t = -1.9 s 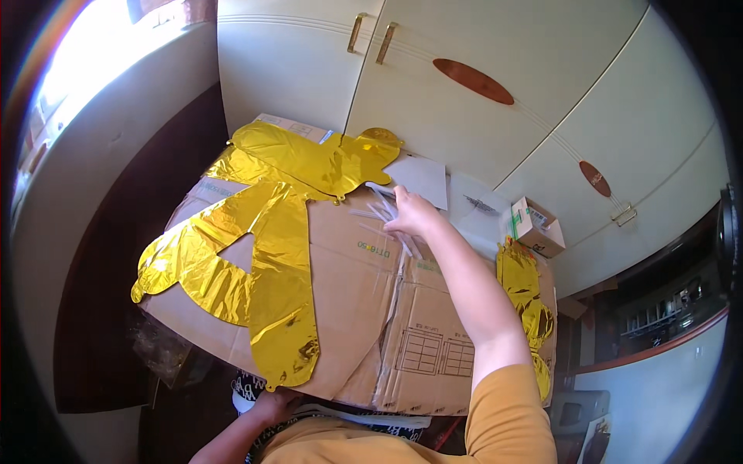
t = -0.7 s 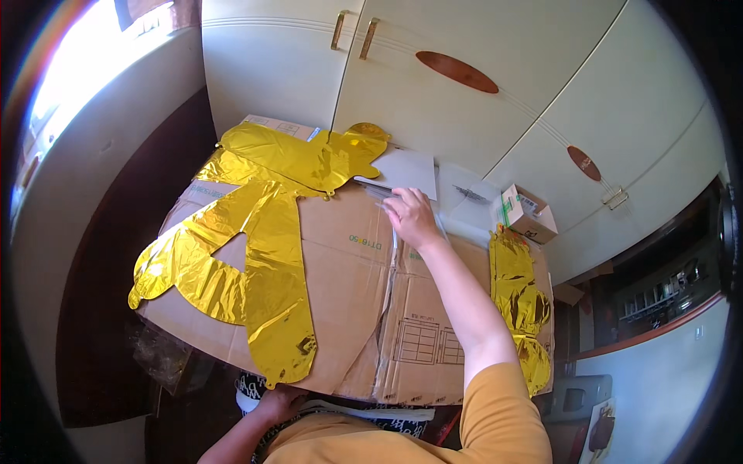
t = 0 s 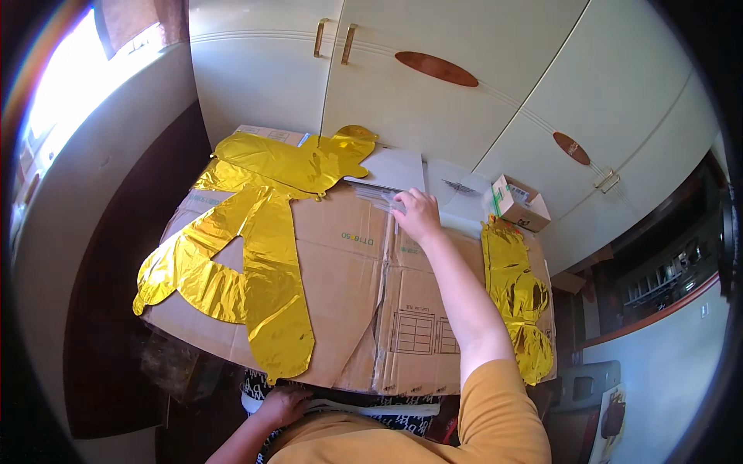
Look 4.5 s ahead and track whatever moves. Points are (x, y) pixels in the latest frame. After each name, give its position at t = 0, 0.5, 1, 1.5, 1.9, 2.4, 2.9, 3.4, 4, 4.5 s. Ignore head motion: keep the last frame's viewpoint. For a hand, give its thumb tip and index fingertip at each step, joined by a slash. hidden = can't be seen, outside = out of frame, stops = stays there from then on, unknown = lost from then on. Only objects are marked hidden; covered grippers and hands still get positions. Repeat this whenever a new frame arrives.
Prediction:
left hand: (308, 404)/(310, 394) (308, 403)/(310, 394) (308, 410)/(306, 402) (320, 413)/(320, 410) (323, 418)/(323, 415) (323, 417)/(323, 413) (325, 415)/(326, 412) (327, 409)/(326, 406) (318, 413)/(316, 410) (319, 407)/(317, 405)
right hand: (396, 211)/(399, 202) (436, 223)/(438, 222) (384, 431)/(384, 428) (349, 418)/(350, 415) (350, 423)/(350, 418) (348, 419)/(348, 416) (345, 419)/(344, 415) (341, 413)/(340, 409) (342, 413)/(343, 409) (334, 410)/(335, 406)

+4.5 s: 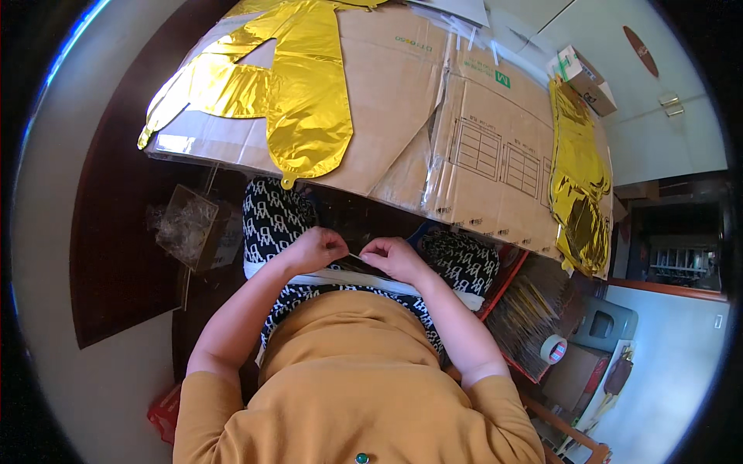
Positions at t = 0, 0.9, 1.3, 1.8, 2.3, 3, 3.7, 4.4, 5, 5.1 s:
white balloon ribbon: (354, 255) (353, 257) (353, 246) (355, 264) (358, 302) (327, 195) (425, 234) (410, 153) (440, 196) (411, 110)
left hand: (345, 253)/(343, 252) (344, 258)/(343, 255) (350, 253)/(348, 248) (340, 310)/(348, 303) (323, 308)/(347, 296) (307, 220)/(322, 211) (376, 234)/(399, 226) (390, 170)/(410, 158) (421, 208)/(427, 206) (408, 165)/(415, 162)
right hand: (363, 259)/(364, 256) (360, 256)/(362, 255) (358, 246)/(360, 244) (336, 319)/(315, 280) (381, 295)/(376, 286) (350, 217)/(355, 213) (423, 222)/(429, 213) (436, 198)/(441, 200) (457, 158)/(458, 163) (438, 210)/(440, 212)

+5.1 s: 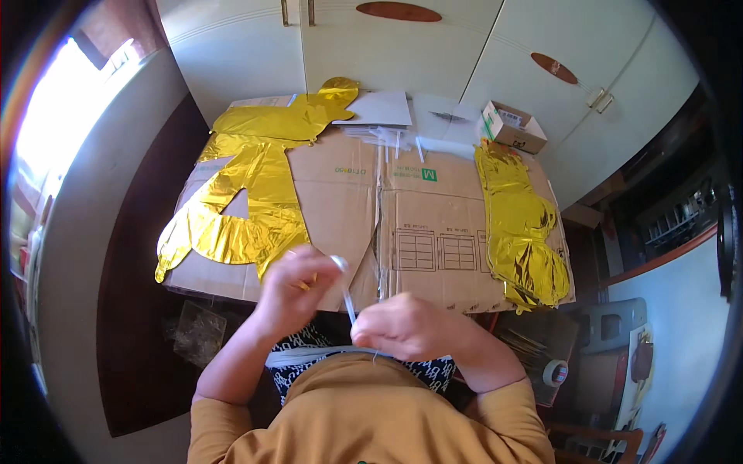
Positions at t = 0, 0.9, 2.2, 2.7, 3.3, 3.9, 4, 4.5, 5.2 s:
white balloon ribbon: (340, 267) (342, 295) (343, 263) (371, 288) (368, 276) (372, 304) (372, 307) (350, 280) (332, 143)
left hand: (347, 301)/(350, 298) (347, 297)/(357, 295) (355, 285)/(365, 282) (363, 290)/(374, 289) (363, 288)/(372, 283) (367, 310)/(374, 311) (367, 314)/(374, 315) (340, 277)/(350, 275) (302, 325)/(312, 315)
right hand: (366, 326)/(370, 326) (364, 291)/(368, 291) (365, 299)/(370, 296) (374, 281)/(384, 283) (369, 285)/(389, 283) (385, 302)/(383, 289) (380, 319)/(375, 303) (353, 280)/(359, 275) (334, 133)/(341, 136)

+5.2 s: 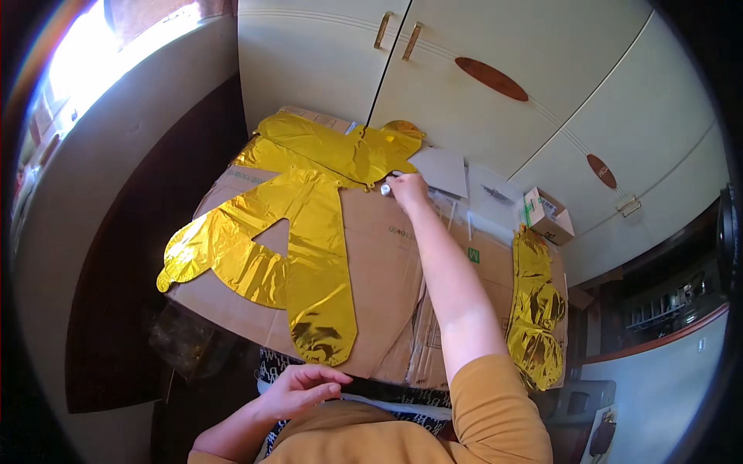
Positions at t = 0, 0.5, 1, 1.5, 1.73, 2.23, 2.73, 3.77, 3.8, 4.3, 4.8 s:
white balloon ribbon: hidden hidden (348, 400) (346, 393) (345, 391) (350, 420) (374, 413) (428, 435) (401, 419) (432, 423) (443, 411)
left hand: (336, 388)/(347, 379) (319, 390)/(316, 385) (340, 396)/(336, 394) (339, 389)/(336, 389) (337, 392)/(334, 390) (366, 421)/(367, 418) (375, 409)/(378, 409) (418, 456)/(428, 462) (413, 434)/(423, 438) (425, 425)/(426, 425) (424, 406)/(425, 403)
right hand: (390, 180)/(394, 184) (384, 425)/(385, 422) (358, 401)/(357, 398) (353, 393)/(354, 391) (355, 391)/(356, 389) (370, 405)/(349, 394) (382, 438)/(379, 438) (431, 415)/(435, 409) (425, 432)/(430, 425) (437, 409)/(441, 404) (441, 394)/(443, 390)

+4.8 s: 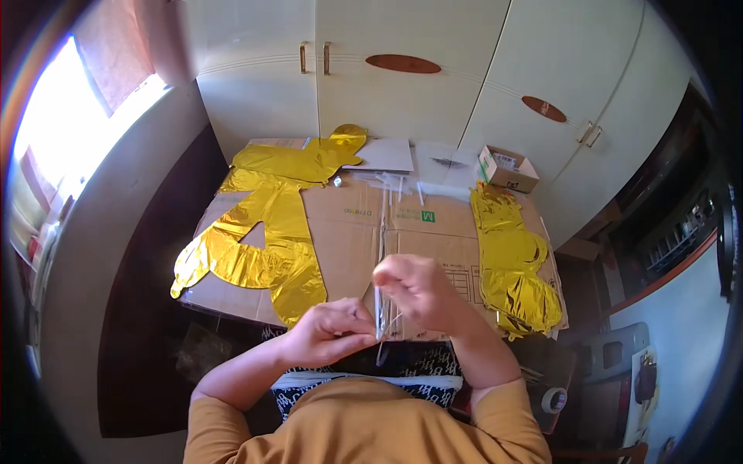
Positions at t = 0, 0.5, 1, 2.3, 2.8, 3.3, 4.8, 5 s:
white balloon ribbon: (380, 331) (370, 308) (376, 315) (368, 307) (377, 307) (358, 280) (354, 298) (355, 303)
left hand: (360, 327)/(362, 325) (362, 309)/(369, 303) (360, 308)/(367, 302) (358, 308)/(368, 304) (363, 305)/(371, 300) (353, 287)/(360, 284) (342, 297)/(355, 303) (344, 302)/(356, 307)
right hand: (370, 311)/(373, 309) (367, 296)/(369, 304) (371, 295)/(373, 298) (372, 277)/(375, 284) (371, 275)/(375, 281) (362, 291)/(368, 294) (360, 305)/(351, 290) (364, 300)/(356, 294)

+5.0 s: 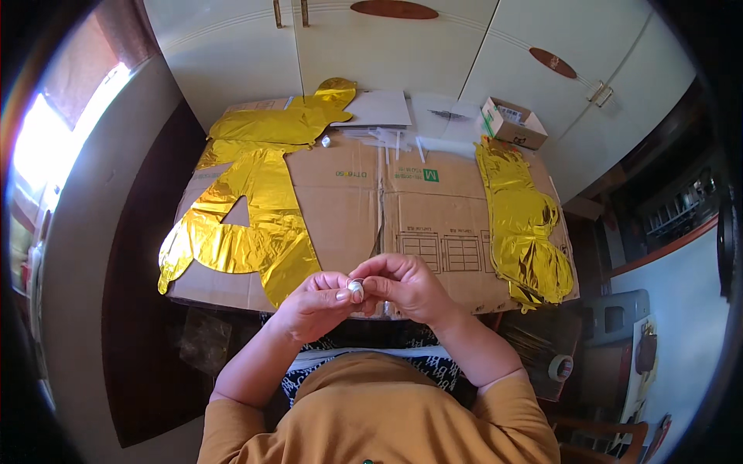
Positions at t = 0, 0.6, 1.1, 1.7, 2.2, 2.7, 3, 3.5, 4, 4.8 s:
white balloon ribbon: (355, 290) (359, 275) (373, 302) (362, 275) (347, 148) (364, 174) (402, 246) (419, 248) (416, 257) (348, 143)
left hand: (342, 290)/(356, 295) (354, 282)/(364, 281) (366, 305)/(373, 307) (349, 270)/(358, 267) (285, 293)/(293, 274) (298, 353)/(308, 344) (321, 356)/(327, 349) (321, 355)/(328, 348) (319, 349)/(325, 342) (312, 345)/(319, 339)
right hand: (365, 284)/(355, 277) (359, 292)/(358, 296) (375, 295)/(378, 291) (366, 273)/(365, 269) (349, 146)/(351, 150) (374, 177)/(370, 177) (411, 247)/(409, 250) (423, 248)/(429, 244) (430, 244)/(439, 231) (347, 138)/(350, 138)

